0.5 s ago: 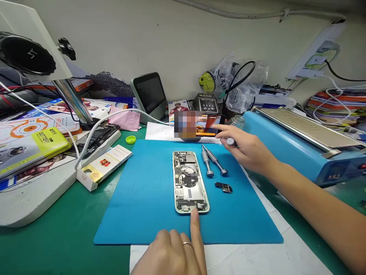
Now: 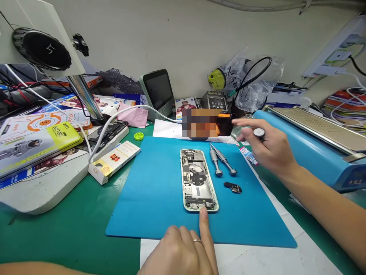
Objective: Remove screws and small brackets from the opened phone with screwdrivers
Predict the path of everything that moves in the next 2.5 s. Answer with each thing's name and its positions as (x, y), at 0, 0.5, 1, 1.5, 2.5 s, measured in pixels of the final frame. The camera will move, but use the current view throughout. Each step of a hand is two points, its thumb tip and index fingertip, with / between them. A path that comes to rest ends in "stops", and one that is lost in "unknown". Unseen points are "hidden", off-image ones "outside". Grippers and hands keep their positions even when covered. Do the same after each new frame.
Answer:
gray precision screwdriver: (258, 134) (258, 147) (258, 162) (245, 165) (203, 168)
left hand: (197, 236)/(197, 217) (199, 240)/(196, 219) (198, 237)/(206, 215) (213, 247)/(209, 213) (193, 230)/(199, 211)

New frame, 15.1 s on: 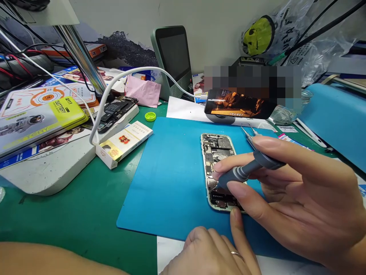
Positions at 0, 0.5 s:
right hand: (230, 179)/(248, 135) (234, 181)/(265, 135)

